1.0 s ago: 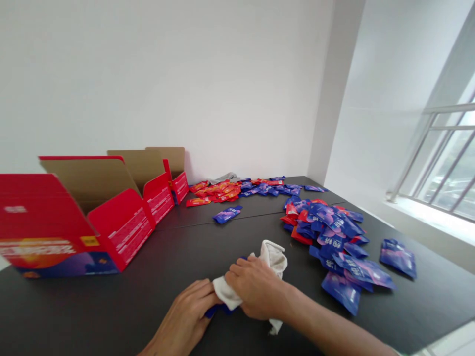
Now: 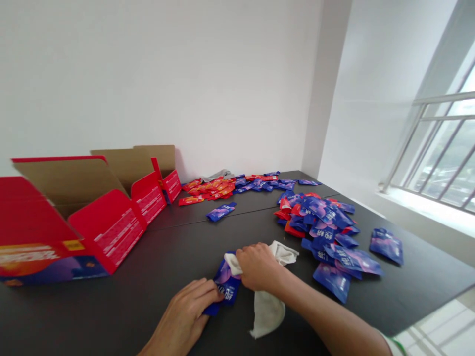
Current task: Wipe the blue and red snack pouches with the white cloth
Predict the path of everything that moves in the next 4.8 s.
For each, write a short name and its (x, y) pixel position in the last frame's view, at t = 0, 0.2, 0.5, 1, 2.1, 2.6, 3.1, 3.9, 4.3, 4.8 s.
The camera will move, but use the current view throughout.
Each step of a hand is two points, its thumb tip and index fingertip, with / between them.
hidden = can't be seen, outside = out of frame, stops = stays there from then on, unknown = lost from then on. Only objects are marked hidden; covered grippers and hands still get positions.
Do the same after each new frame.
white cloth: (269, 292) (265, 310) (276, 276) (276, 265) (276, 265) (276, 265) (276, 265) (279, 278) (241, 307) (239, 315)
blue snack pouch: (226, 283) (224, 280) (224, 276) (208, 268) (312, 205) hidden hidden hidden hidden hidden
blue snack pouch: (219, 213) (219, 213) (219, 213) (219, 213) (219, 213) (219, 213) (215, 216) (216, 265) (217, 282) (211, 284)
blue snack pouch: hidden hidden hidden hidden hidden hidden (223, 210) (264, 231) stops
left hand: (199, 314)/(224, 305) (200, 316)/(224, 306) (202, 298)/(218, 292) (193, 277)/(193, 269) (199, 278)/(200, 261) (187, 273)/(193, 258) (176, 275)/(187, 260) (202, 285)/(203, 268) (215, 297)/(214, 268) (215, 298)/(211, 262)
right hand: (240, 278)/(238, 269) (234, 288)/(231, 278) (262, 251)/(262, 245) (223, 271)/(221, 269) (306, 206)/(304, 204) (275, 207)/(276, 200) (200, 232)/(203, 221) (261, 259)/(265, 228) (226, 274)/(219, 271) (216, 294)/(207, 277)

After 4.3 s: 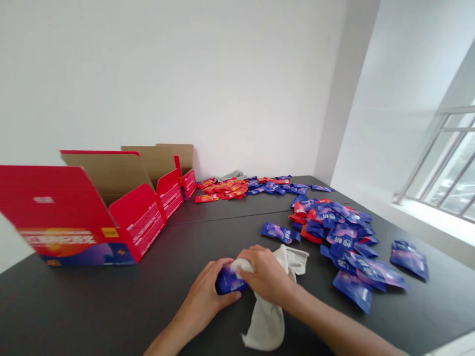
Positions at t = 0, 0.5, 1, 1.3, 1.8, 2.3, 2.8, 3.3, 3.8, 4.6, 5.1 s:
white cloth: (270, 302) (268, 310) (272, 304) (270, 313) (276, 307) (280, 300) (274, 308) (270, 311) (273, 298) (274, 296) (277, 301)
blue snack pouch: (232, 278) (226, 279) (228, 280) (220, 286) (224, 283) (228, 280) (222, 285) (217, 286) (226, 280) stops
right hand: (247, 270)/(241, 266) (238, 288)/(228, 272) (243, 283)/(235, 270) (238, 292)/(227, 277) (244, 289)/(233, 279) (244, 284)/(240, 274) (240, 287)/(233, 272) (239, 287)/(233, 271) (243, 278)/(240, 265) (247, 274)/(244, 264) (248, 279)/(243, 268)

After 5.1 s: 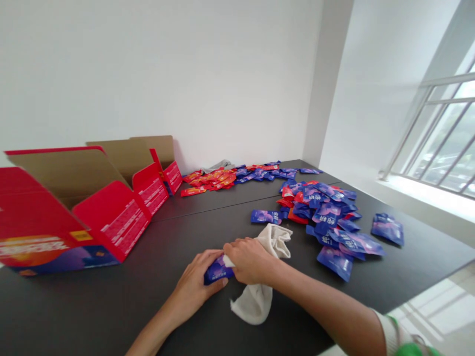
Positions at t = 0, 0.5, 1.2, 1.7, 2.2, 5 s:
white cloth: (260, 283) (284, 266) (278, 257) stops
blue snack pouch: (219, 269) (218, 256) (223, 261) (307, 197) hidden hidden
left hand: (227, 277)/(227, 255) (215, 271)/(212, 247) (218, 285)/(208, 245) (211, 272)/(195, 237) (200, 264)/(190, 236) (212, 271)/(195, 239)
right hand: (234, 265)/(229, 255) (265, 239)/(261, 229) (232, 252)/(235, 251) (302, 196)/(305, 197) (296, 198)/(299, 192) (224, 252)/(215, 237)

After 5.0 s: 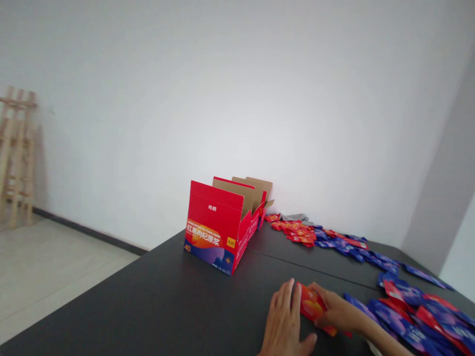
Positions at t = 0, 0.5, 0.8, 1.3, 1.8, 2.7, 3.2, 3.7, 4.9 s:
white cloth: outside outside outside (353, 351) outside outside outside stops
red snack pouch: (315, 306) (318, 325) (320, 327) (300, 327) (311, 341) (308, 343) (311, 338) stops
left hand: (317, 342)/(300, 289) (306, 347)/(304, 308) (301, 331)/(308, 312) (309, 328)/(308, 327) (303, 322)/(305, 328) (301, 317)/(304, 330) stops
right hand: (321, 325)/(307, 298) (353, 334)/(343, 297) unknown

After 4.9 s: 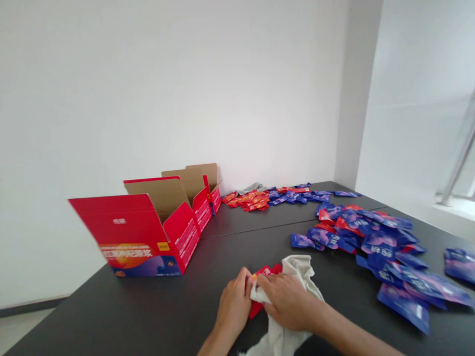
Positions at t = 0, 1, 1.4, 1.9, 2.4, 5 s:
white cloth: (289, 311) (303, 288) (310, 273) stops
red snack pouch: (259, 289) (264, 283) (257, 267) (287, 232) hidden hidden
pile of blue and red pouches: (373, 245) (373, 245) (373, 245) (373, 245) (373, 235) (340, 215)
left hand: (250, 277)/(253, 285) (250, 275)/(252, 282) (245, 265)/(245, 270) (252, 266)/(245, 257) (255, 272)/(250, 258) (259, 282)/(260, 268)
right hand: (269, 298)/(261, 283) (292, 266)/(289, 259) (272, 255)/(271, 245) (301, 222)/(299, 226) (400, 231)/(414, 225) (331, 230)/(334, 222)

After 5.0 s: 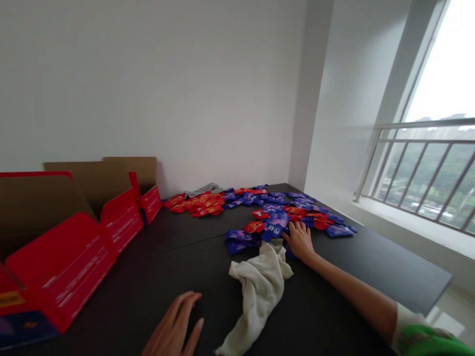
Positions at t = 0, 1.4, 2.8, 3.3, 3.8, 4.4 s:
red snack pouch: hidden hidden (201, 216) (196, 219) (200, 251) (188, 311)
red snack pouch: hidden hidden hidden (214, 209) (223, 234) (220, 261)
left hand: (197, 318)/(200, 297) (201, 322)/(204, 300) (203, 328)/(207, 305) unknown
right hand: (283, 235)/(285, 226) (234, 252)/(230, 235) (219, 229)/(219, 214) (207, 221)/(211, 212) (220, 252)/(215, 248) (209, 299)/(190, 304)

